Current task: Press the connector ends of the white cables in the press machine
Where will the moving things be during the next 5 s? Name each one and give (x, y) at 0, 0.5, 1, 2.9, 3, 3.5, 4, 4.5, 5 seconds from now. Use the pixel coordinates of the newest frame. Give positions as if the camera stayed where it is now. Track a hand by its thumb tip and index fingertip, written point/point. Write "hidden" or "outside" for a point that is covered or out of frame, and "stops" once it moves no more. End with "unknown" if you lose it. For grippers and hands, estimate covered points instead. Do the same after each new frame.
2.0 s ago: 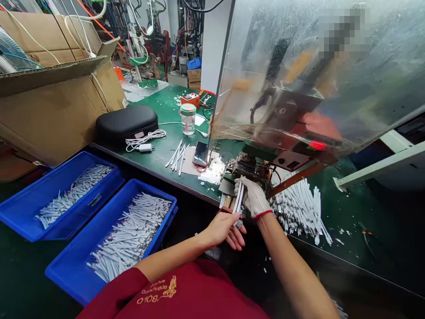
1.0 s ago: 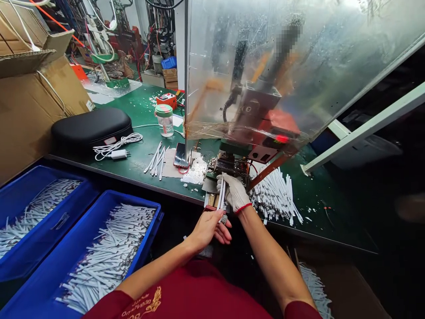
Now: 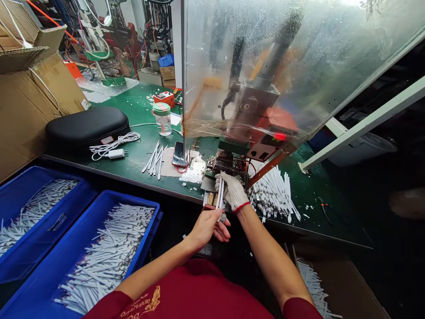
pair of white cables: (220, 196) (221, 201) (217, 236) hidden hidden hidden hidden hidden hidden
pair of white cables: hidden hidden hidden (319, 185) (318, 184) (244, 211) (235, 205) (218, 193) (216, 192)
left hand: (223, 206)/(229, 224) (221, 217)/(225, 233) (211, 261)/(211, 272) (186, 214)/(186, 213) (204, 224)/(205, 226) (235, 233)/(235, 243) (227, 233)/(226, 236) (218, 215)/(219, 219) (218, 212)/(218, 223)
right hand: (220, 172)/(218, 176) (221, 176)/(218, 179) (266, 190)/(265, 196) (309, 187)/(310, 194) (305, 188)/(303, 194) (245, 202)/(245, 210) (235, 198)/(234, 205) (217, 184)/(213, 189) (216, 182)/(212, 188)

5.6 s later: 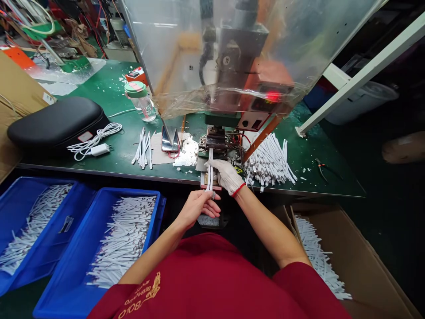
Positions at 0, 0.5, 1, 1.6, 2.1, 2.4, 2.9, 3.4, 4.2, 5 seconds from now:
pair of white cables: (211, 173) (210, 173) (209, 173) (210, 173) (209, 173) (210, 174) (210, 178) (203, 202) (214, 203) (212, 223)
left hand: (215, 189)/(219, 199) (214, 186)/(220, 199) (213, 185)/(220, 199) (213, 185)/(221, 198) (213, 186)/(221, 198) (213, 186)/(221, 198) (213, 195)/(219, 207) (197, 224)/(202, 230) (212, 214)/(217, 213) (208, 227)/(208, 239)
right hand: (208, 161)/(207, 165) (208, 151)/(207, 154) unknown

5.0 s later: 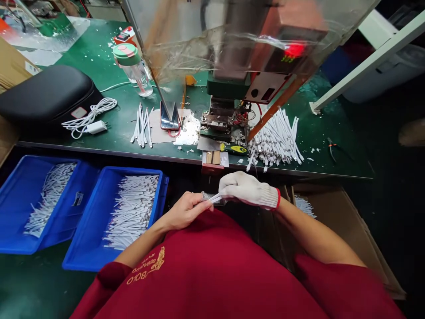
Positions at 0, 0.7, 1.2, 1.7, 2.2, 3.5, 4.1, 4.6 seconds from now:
pair of white cables: (214, 199) (198, 197) (209, 188) (222, 183) (215, 182) (211, 185) (209, 184) (206, 184)
black and orange cutting pliers: (333, 149) (333, 149) (333, 149) (342, 150) (273, 175) (228, 183) stops
left hand: (210, 203)/(210, 213) (199, 199)/(202, 209) (211, 192)/(212, 186) (222, 188)/(221, 179) (216, 186)/(215, 176) (212, 188)/(213, 179) (209, 188)/(210, 182) (210, 184)/(212, 183)
right hand: (226, 192)/(229, 198) (231, 183)/(233, 187) (252, 173)/(248, 176) (332, 155)/(341, 160) (271, 184)/(268, 169) (232, 191)/(234, 175) stops

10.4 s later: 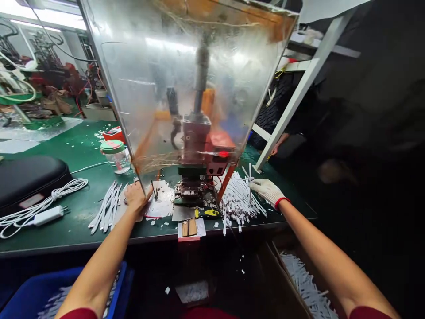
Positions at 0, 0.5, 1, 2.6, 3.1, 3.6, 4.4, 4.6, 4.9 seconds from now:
pair of white cables: (249, 180) (250, 178) (248, 171) (254, 187) (251, 190) (235, 213) (168, 261) (174, 261) (192, 261)
smartphone with lilac case: (149, 191) (142, 194) (135, 198) (142, 193) stops
right hand: (249, 184)/(250, 189) (249, 185)/(249, 189) (249, 178)/(249, 183) (253, 185)/(252, 184) (248, 187)/(250, 186) (232, 212)/(231, 209) (158, 264)/(162, 264) (165, 267)/(167, 268) (184, 264)/(185, 266)

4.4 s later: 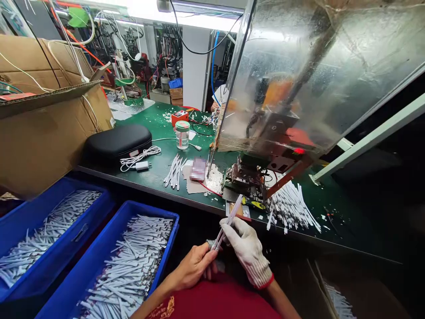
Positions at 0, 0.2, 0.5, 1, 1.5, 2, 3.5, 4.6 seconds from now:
pair of white cables: (226, 226) (230, 229) (243, 235) (251, 234) (252, 226) (249, 206) stops
left hand: (217, 249)/(221, 257) (220, 252)/(221, 260) (236, 263)/(232, 270) (247, 260)/(243, 267) (251, 253)/(248, 260) (256, 226)/(254, 234) (257, 224)/(256, 239) (259, 220)/(258, 236)
right hand: (223, 223)/(221, 226) (226, 229)/(224, 231) (241, 233)/(237, 236) (250, 233)/(245, 237) (250, 221)/(249, 231) (247, 198)/(245, 203) (248, 195)/(243, 199) (249, 183)/(244, 188)

